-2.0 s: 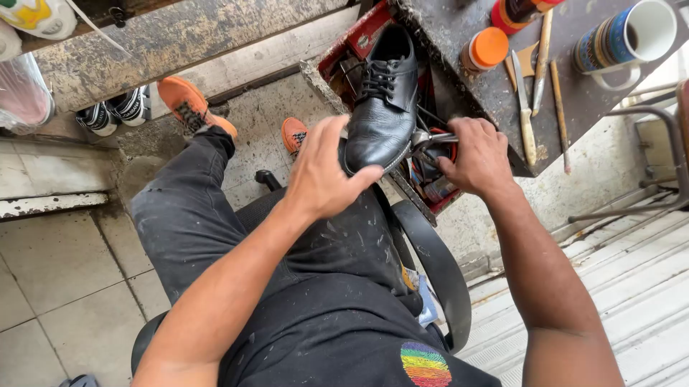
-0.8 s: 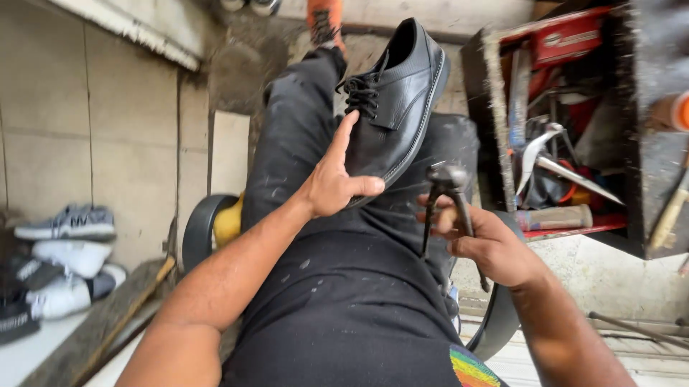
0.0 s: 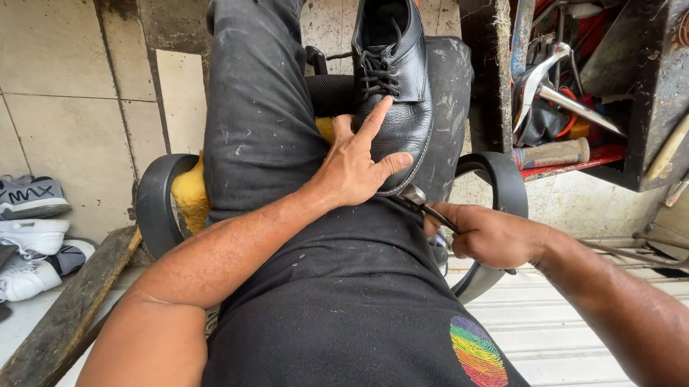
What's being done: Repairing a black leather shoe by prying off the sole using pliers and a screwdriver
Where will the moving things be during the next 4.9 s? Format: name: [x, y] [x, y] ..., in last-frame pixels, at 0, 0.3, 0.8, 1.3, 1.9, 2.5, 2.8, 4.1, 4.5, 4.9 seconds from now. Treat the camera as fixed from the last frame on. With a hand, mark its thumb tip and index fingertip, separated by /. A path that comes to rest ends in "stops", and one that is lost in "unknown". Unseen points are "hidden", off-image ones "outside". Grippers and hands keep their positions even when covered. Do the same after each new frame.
black leather shoe: [392, 95] [395, 99] [393, 68] [410, 131] [522, 181] [491, 152] [483, 151] [365, 102] [347, 88] [338, 105]
metal pincer pliers: [433, 213] [431, 215] [476, 222] [454, 166] [615, 206] [555, 188] [534, 184] [418, 87] [410, 187] [422, 228]
left hand: [410, 155]/[388, 94] [421, 167]/[390, 97] [370, 215]/[473, 164] [410, 184]/[458, 86] [550, 223]/[553, 158] [497, 205]/[495, 126] [486, 200]/[497, 124] outside outside outside/[332, 1]
right hand: [461, 245]/[430, 238] [453, 255]/[429, 246] [498, 257]/[498, 262] [442, 193]/[452, 207] [630, 255]/[546, 228] [601, 225]/[543, 172] [576, 225]/[523, 207] [402, 138]/[397, 119] [406, 223]/[402, 211] [428, 267]/[424, 260]

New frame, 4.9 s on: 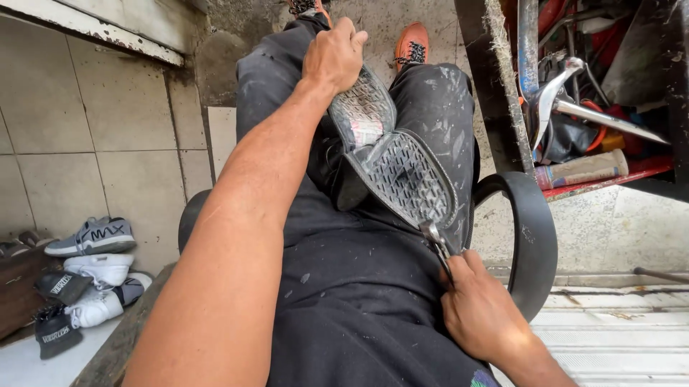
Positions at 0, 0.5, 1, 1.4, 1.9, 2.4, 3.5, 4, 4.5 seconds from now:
black leather shoe: [357, 134] [355, 144] [335, 128] [305, 121] [307, 186] [331, 175] [418, 134] [391, 154] [383, 168]
metal pincer pliers: [439, 247] [462, 314] [478, 287] [544, 203] [636, 109] [601, 102] stops
left hand: [364, 33]/[350, 46] [351, 46]/[336, 58] [376, 69]/[332, 43] [276, 100]/[227, 92] [279, 202]/[264, 193] [324, 206]/[322, 194] [443, 134]/[406, 54] [388, 135]/[383, 70] [363, 154]/[361, 108]
right hand: [451, 292]/[447, 285] [485, 362]/[472, 349] [496, 336]/[452, 269] [579, 252]/[527, 225] [641, 139]/[635, 150] [376, 227]/[382, 199] [450, 129]/[461, 113] [424, 34]/[441, 49] [408, 18]/[429, 38]

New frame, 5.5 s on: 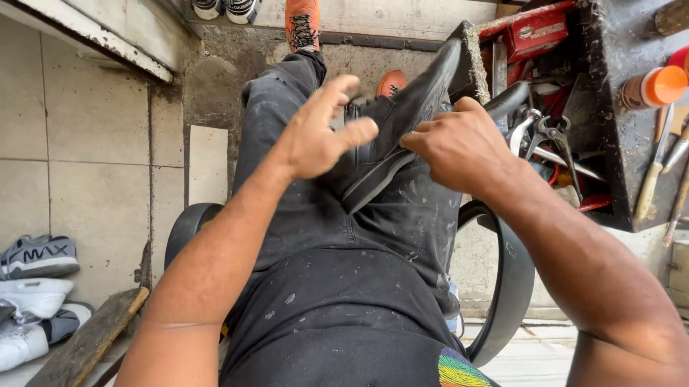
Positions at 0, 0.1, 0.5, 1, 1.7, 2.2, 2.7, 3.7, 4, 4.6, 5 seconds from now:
black leather shoe: [396, 129] [383, 139] [371, 156] [386, 162] [399, 173] [322, 145] [288, 166] [318, 181] [338, 173] [341, 170] [360, 167]
metal pincer pliers: [551, 142] [551, 142] [551, 142] [551, 142] [551, 142] [551, 142] [540, 132] [565, 123] [565, 123] hidden hidden
red-handled screwdriver: hidden hidden hidden hidden hidden hidden hidden hidden hidden [584, 165] [617, 206]
left hand: [377, 125]/[359, 80] [380, 168]/[371, 106] [364, 184]/[346, 142] [372, 194]/[361, 149] [424, 184]/[433, 99] [285, 161]/[273, 87] [247, 188]/[229, 154] [279, 221]/[274, 179] [305, 202]/[294, 168] [328, 194]/[344, 141] [344, 169]/[365, 135]
right hand: [427, 147]/[422, 155] [406, 157]/[404, 162] [376, 207]/[382, 189] [387, 209]/[392, 208] [462, 216]/[476, 207] [567, 193]/[580, 188] [538, 141]/[543, 134] [580, 210]/[580, 209] [568, 184]/[583, 168] [582, 171]/[588, 174] [616, 250]/[639, 231]

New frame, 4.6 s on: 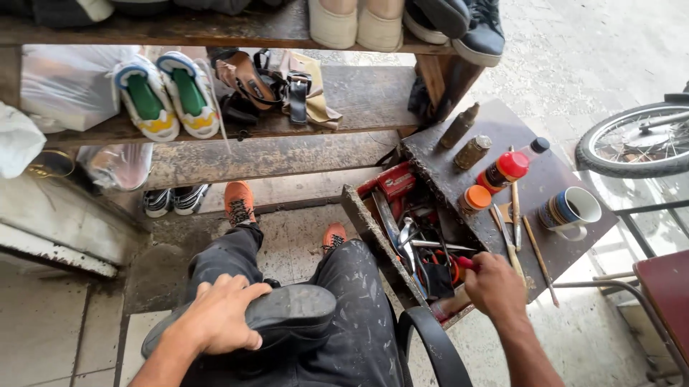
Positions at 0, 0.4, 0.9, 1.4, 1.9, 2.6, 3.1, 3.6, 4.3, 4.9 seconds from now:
black leather shoe: [269, 317] [284, 309] [275, 303] [275, 306] [279, 302] [278, 300] [276, 303] [276, 301] [272, 307] [276, 314]
red-handled screwdriver: [463, 261] [485, 286] [348, 335] [357, 318] [349, 308] [345, 301] [341, 289] [340, 281] [339, 297] [319, 294]
left hand: [259, 343]/[270, 290] [268, 313]/[285, 280] [275, 303]/[281, 280] [283, 298]/[303, 283] [288, 292]/[293, 284] [282, 291]/[291, 286] [281, 295]/[295, 289] [280, 295]/[289, 287] [279, 301]/[301, 288] [286, 315]/[305, 294]
right hand: [462, 266]/[470, 267] [503, 322]/[507, 301] [355, 357]/[356, 334] [369, 338]/[362, 318] [356, 321]/[356, 306] [352, 314]/[350, 302] [354, 299]/[346, 286] [356, 293]/[337, 275] [348, 309]/[342, 295] [330, 308]/[329, 300]

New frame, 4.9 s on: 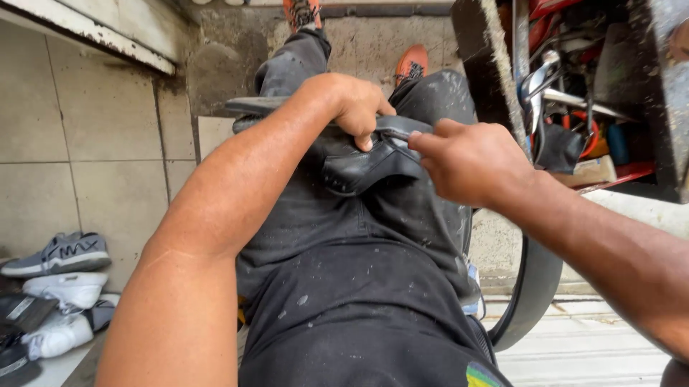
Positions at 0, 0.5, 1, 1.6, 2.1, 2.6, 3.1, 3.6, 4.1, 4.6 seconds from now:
black leather shoe: [353, 151] [352, 141] [352, 136] [356, 130] [398, 118] [326, 138] [323, 141] [347, 193] [309, 119] [330, 139]
red-handled screwdriver: [409, 138] [407, 134] [386, 141] [398, 228] stops
left hand: [366, 155]/[389, 133] [383, 125]/[372, 100] [387, 86]/[365, 93] [374, 108]/[357, 93] [345, 147]/[353, 137] [341, 163]/[282, 28] [292, 134]/[318, 33] [227, 186]/[298, 97] [271, 53]/outside [261, 28]/[288, 25]
right hand: [421, 158]/[422, 148] [433, 163]/[426, 150] [389, 171]/[389, 143] [410, 253]/[406, 228] [364, 130]/[390, 86] [289, 127]/[299, 115] [320, 139]/[323, 127] [352, 195]/[318, 163] [283, 129]/[309, 157] [301, 154]/[332, 161]

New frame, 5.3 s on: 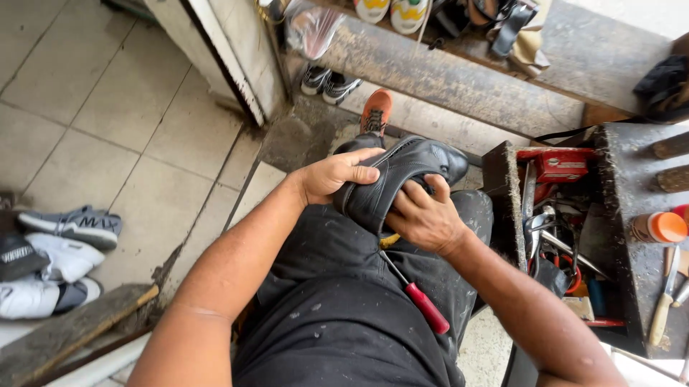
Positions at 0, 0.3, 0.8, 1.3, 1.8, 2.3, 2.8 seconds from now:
black leather shoe: [398, 177] [377, 179] [374, 191] [366, 213] [374, 229] [380, 234] [378, 250]
left hand: [378, 171]/[385, 153] [361, 218]/[364, 162] [364, 196]/[350, 172] [347, 199]/[353, 193] [334, 188]/[329, 193] [375, 172]/[345, 187] [368, 175]/[339, 185]
right hand: [388, 208]/[390, 213] [376, 231]/[372, 187] [373, 223]/[360, 187] [353, 216]/[352, 199] [346, 246]/[352, 215] [351, 225]/[351, 218] [351, 235]/[355, 225]

